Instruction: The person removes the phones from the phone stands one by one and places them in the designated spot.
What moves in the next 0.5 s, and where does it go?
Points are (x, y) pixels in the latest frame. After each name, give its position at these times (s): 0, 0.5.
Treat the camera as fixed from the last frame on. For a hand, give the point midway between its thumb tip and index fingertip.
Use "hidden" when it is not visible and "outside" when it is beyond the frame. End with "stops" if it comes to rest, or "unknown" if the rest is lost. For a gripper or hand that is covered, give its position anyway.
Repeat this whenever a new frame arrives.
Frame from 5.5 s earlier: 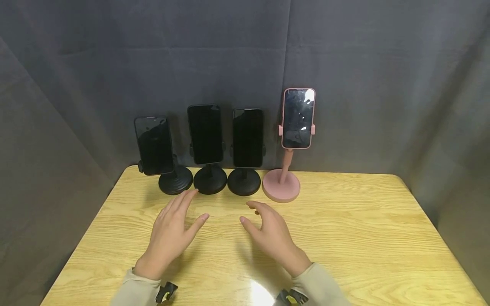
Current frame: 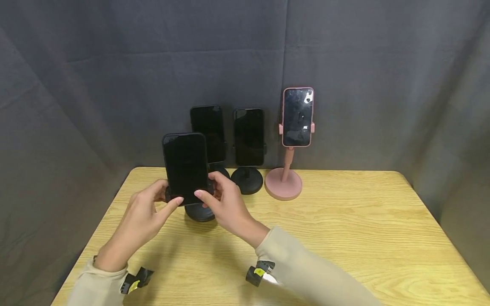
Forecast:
black smartphone: (186, 168) (201, 170)
black clamp phone stand with round ridged base: (199, 211) (212, 212)
left hand: (186, 193) (198, 194)
right hand: (202, 184) (215, 187)

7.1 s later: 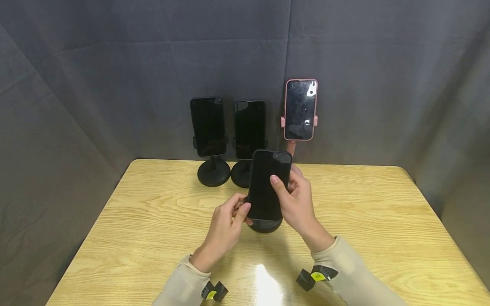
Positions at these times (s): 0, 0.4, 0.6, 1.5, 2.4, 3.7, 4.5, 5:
black smartphone: (269, 184) (270, 183) (270, 183) (277, 178) (294, 163) (307, 171) (318, 182) (322, 193)
black clamp phone stand with round ridged base: (265, 224) (265, 224) (266, 224) (267, 219) (271, 215) stops
right hand: (269, 173) (269, 171) (269, 170) (279, 163) (294, 152) (307, 161) (318, 172) (322, 180)

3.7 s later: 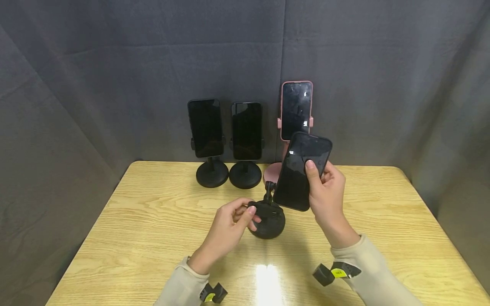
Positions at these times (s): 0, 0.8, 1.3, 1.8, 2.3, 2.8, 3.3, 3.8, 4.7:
black smartphone: (302, 171) (314, 182) (317, 192) (317, 203) (318, 208) (323, 211) (329, 218) (336, 221) (352, 231)
black clamp phone stand with round ridged base: (267, 214) (267, 214) (267, 214) (265, 213) (261, 211) (252, 208) (239, 206) (224, 204) (198, 198)
left hand: (258, 205) (259, 200) (259, 202) (258, 200) (251, 197) (240, 195) (222, 194) (207, 193) (175, 186)
right hand: (303, 161) (313, 172) (317, 180) (316, 188) (317, 193) (320, 197) (326, 202) (333, 206) (348, 213)

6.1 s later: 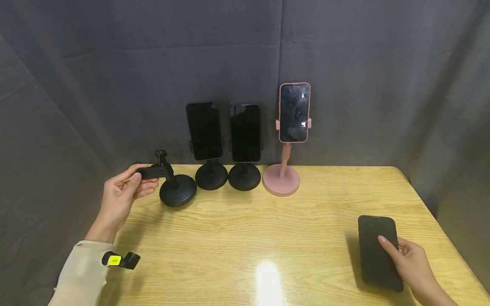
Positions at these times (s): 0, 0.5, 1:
black smartphone: (380, 252) (385, 262) (388, 269)
left hand: (154, 169) (157, 162) (160, 159)
right hand: (374, 233) (376, 240) (378, 248)

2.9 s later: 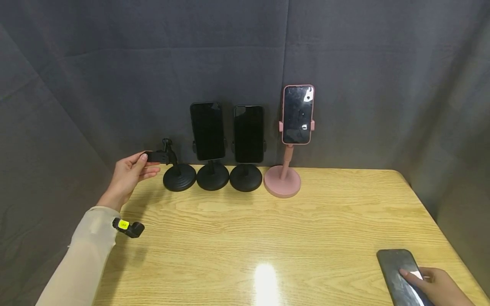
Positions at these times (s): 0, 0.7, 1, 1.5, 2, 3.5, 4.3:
left hand: (157, 153) (159, 158) (159, 161) (162, 172) (166, 180) (191, 192) (198, 191)
right hand: (398, 268) (400, 272) (400, 275) (398, 274) (401, 271) (361, 252) (322, 244)

